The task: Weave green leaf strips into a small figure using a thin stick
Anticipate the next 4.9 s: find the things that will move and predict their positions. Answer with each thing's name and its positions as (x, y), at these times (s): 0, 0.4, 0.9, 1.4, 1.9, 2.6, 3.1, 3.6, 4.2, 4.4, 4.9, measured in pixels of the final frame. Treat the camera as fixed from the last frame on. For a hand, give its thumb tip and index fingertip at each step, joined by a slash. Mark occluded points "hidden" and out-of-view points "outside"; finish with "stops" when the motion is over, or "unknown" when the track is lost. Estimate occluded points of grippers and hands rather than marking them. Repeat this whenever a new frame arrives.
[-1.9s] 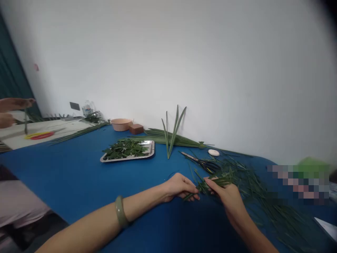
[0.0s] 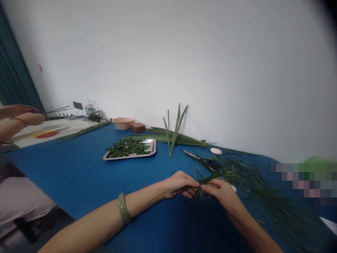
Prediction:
woven green leaf figure: (201, 185) (201, 185) (200, 184) (200, 184) (200, 183) (201, 182) (201, 187) (202, 187) (194, 174) (196, 170) (195, 175)
left hand: (201, 186)/(200, 189) (200, 186)/(198, 187) (200, 188)/(198, 187) (200, 187)/(199, 186) (201, 192)/(201, 191) (205, 193)/(205, 193) (205, 197)/(204, 197) (205, 199)/(206, 198) (196, 180)/(192, 183) (194, 174)/(191, 178) (190, 178)/(191, 173)
right hand: (201, 185)/(201, 186) (201, 185)/(201, 184) (200, 186)/(200, 181) (201, 186)/(200, 185) (202, 183)/(202, 187) (203, 180)/(203, 181) (202, 182)/(206, 191) (203, 181)/(204, 185) (237, 178)/(234, 176) (283, 174)/(283, 174) (250, 162)/(254, 156)

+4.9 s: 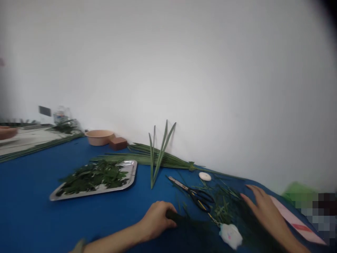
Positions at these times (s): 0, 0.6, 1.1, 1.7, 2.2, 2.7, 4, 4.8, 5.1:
woven green leaf figure: (182, 220) (193, 232) (195, 245) (189, 251) (191, 247) (192, 241) (190, 236) (192, 232) (189, 234)
left hand: (175, 225)/(177, 217) (187, 231)/(183, 223) (188, 247)/(189, 238) outside/(187, 252) outside/(192, 234) (190, 248)/(190, 241) (188, 236)/(189, 238) (191, 240)/(188, 237) (190, 237)/(188, 233)
right hand: (244, 196)/(247, 186) (198, 242)/(199, 248) (194, 247)/outside (194, 247)/(192, 249) (196, 245)/(195, 247) (196, 229)/(198, 245) (193, 229)/(196, 235) (195, 228)/(195, 232) (191, 237)/(190, 235)

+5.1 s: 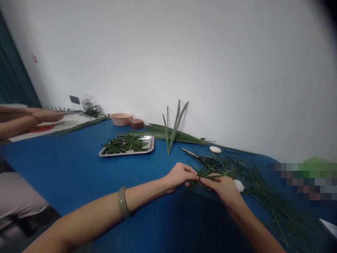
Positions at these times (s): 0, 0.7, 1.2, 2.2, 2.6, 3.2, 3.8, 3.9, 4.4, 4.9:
woven green leaf figure: (199, 177) (196, 173) (194, 175) (196, 172) (194, 174) (200, 178) (200, 177) (201, 176) (204, 177) (206, 177)
left hand: (200, 177)/(199, 177) (200, 179)/(198, 175) (199, 174)/(192, 170) (199, 174)/(194, 165) (199, 172)/(199, 174) (204, 182)/(203, 186) (206, 180)/(203, 185) (206, 178)/(203, 185) (204, 175)/(200, 185) (204, 175)/(203, 182)
right hand: (201, 178)/(200, 179) (214, 171)/(215, 169) (196, 181)/(196, 185) (196, 179)/(195, 182) (195, 179)/(194, 183) (202, 171)/(204, 180) (203, 173)/(205, 182) (203, 172)/(205, 182) (205, 172)/(206, 183) (208, 169)/(207, 178)

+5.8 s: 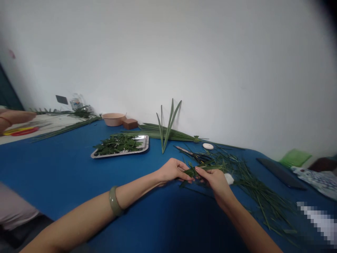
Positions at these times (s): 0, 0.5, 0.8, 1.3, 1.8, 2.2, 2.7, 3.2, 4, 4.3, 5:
woven green leaf figure: (193, 172) (192, 172) (193, 169) (197, 165) (195, 169) (180, 162) (164, 153) (159, 147) (163, 149) (167, 158) (174, 164)
thin needle stick with white tag: (229, 179) (229, 179) (229, 179) (229, 179) (229, 179) (229, 179) (229, 179) (229, 179) (235, 143) (227, 212) (223, 211)
left hand: (193, 180)/(194, 177) (192, 179)/(191, 174) (190, 170)/(192, 166) (185, 158)/(183, 157) (186, 159)/(187, 161) (182, 163)/(182, 158) (167, 144)/(170, 145) (161, 139)/(164, 140) (169, 148)/(167, 147) (175, 156)/(173, 155) (181, 163)/(177, 163)
right hand: (195, 167)/(195, 175) (195, 168)/(194, 175) (197, 168)/(195, 166) (199, 166)/(200, 164) (196, 168)/(197, 168) (203, 167)/(201, 165) (206, 173)/(203, 176) (227, 174)/(226, 170) (237, 145)/(232, 144) (209, 175)/(209, 175) (201, 168)/(199, 170)

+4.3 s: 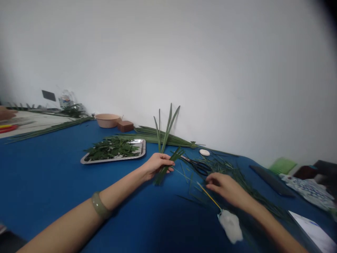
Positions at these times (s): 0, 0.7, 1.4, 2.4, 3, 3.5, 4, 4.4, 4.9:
woven green leaf figure: (167, 166) (175, 173) (182, 176) stops
thin needle stick with white tag: (229, 224) (227, 225) (219, 230) (219, 232) (219, 232) (219, 233) (220, 232) (222, 233) (218, 230)
left hand: (176, 163)/(173, 162) (183, 172)/(178, 171) (187, 179)/(186, 177) (189, 179)/(185, 177) (190, 178)/(186, 176) (191, 178)/(186, 177) (192, 179)/(188, 178) (190, 175)/(187, 176) (187, 176)/(186, 176)
right hand: (210, 185)/(209, 184) (203, 177)/(200, 180) (190, 178)/(187, 177) (190, 182)/(186, 179) (191, 181)/(187, 177) (191, 181)/(187, 178) (192, 182)/(188, 181) (192, 182)/(190, 181) (192, 184)/(190, 184)

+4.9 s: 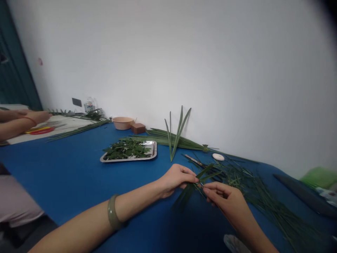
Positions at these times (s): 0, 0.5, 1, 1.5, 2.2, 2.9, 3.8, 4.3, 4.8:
thin needle stick with white tag: (234, 244) (230, 240) (228, 238) (228, 240) (228, 240) (227, 240) (227, 243) stops
left hand: (198, 181)/(197, 181) (199, 180)/(198, 181) (199, 182)/(197, 184) (199, 182)/(200, 184) (200, 182)/(199, 184) (201, 183)/(200, 184) (201, 184)/(195, 181) (203, 185)/(196, 182) (203, 186)/(196, 182)

